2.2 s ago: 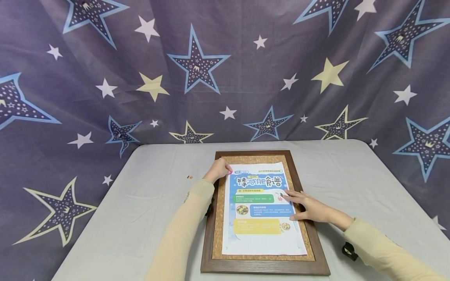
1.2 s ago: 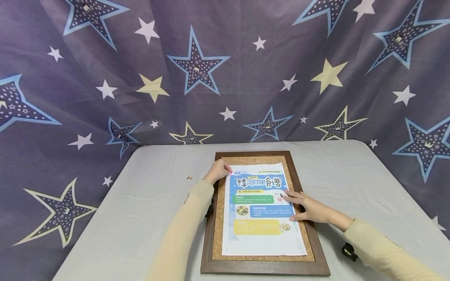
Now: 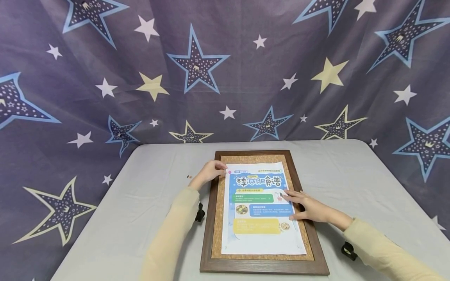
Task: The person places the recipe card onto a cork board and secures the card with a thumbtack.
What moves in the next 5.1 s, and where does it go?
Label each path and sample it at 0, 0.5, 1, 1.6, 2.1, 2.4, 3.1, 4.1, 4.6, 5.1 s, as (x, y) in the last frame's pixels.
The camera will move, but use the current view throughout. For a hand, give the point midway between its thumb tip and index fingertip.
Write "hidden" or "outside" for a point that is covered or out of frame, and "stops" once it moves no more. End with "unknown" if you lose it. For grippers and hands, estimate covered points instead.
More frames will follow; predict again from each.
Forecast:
left hand: (222, 169) (216, 169) (206, 169) (196, 170) (193, 173) (190, 174) (188, 178) (184, 177) stops

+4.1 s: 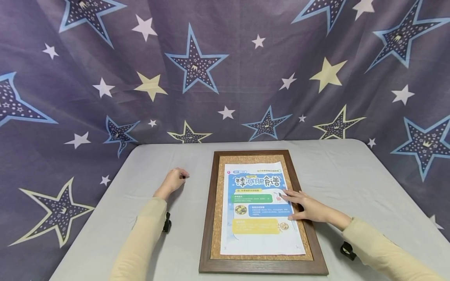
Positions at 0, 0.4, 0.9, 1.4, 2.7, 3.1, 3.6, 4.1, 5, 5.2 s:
black thumbtack: hidden hidden hidden hidden (193, 183) (201, 183) (213, 187) (229, 192) (256, 206) (261, 209)
left hand: (182, 177) (181, 177) (179, 178) (179, 179) (188, 181) (196, 182) (209, 186) (225, 191) (251, 205) (257, 208)

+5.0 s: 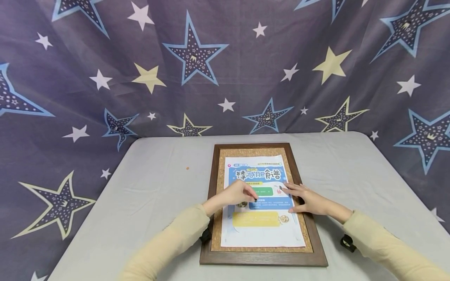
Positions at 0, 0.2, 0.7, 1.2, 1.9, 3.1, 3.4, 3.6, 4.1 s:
black thumbtack: (256, 200) (261, 203) (275, 213) (286, 223) (293, 234) (297, 240) stops
left hand: (251, 199) (257, 202) (270, 212) (280, 222) (288, 231) (292, 237) stops

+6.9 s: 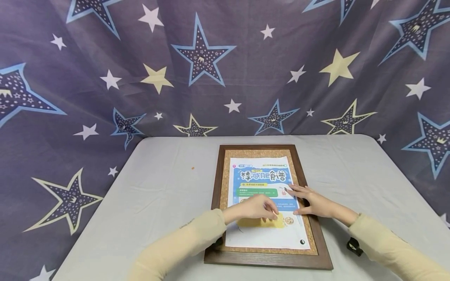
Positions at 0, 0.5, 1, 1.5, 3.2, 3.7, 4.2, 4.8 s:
left hand: (272, 216) (259, 201) (240, 183) (225, 174) (193, 169) stops

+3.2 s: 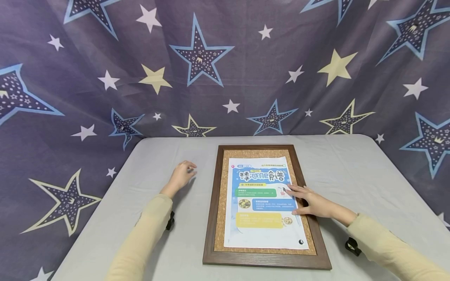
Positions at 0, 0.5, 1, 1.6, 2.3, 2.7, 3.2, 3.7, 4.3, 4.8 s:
orange thumbtack: (191, 169) (191, 169) (192, 169) (193, 168) (192, 168) (193, 168) (193, 168) (191, 168) (194, 172) (200, 176)

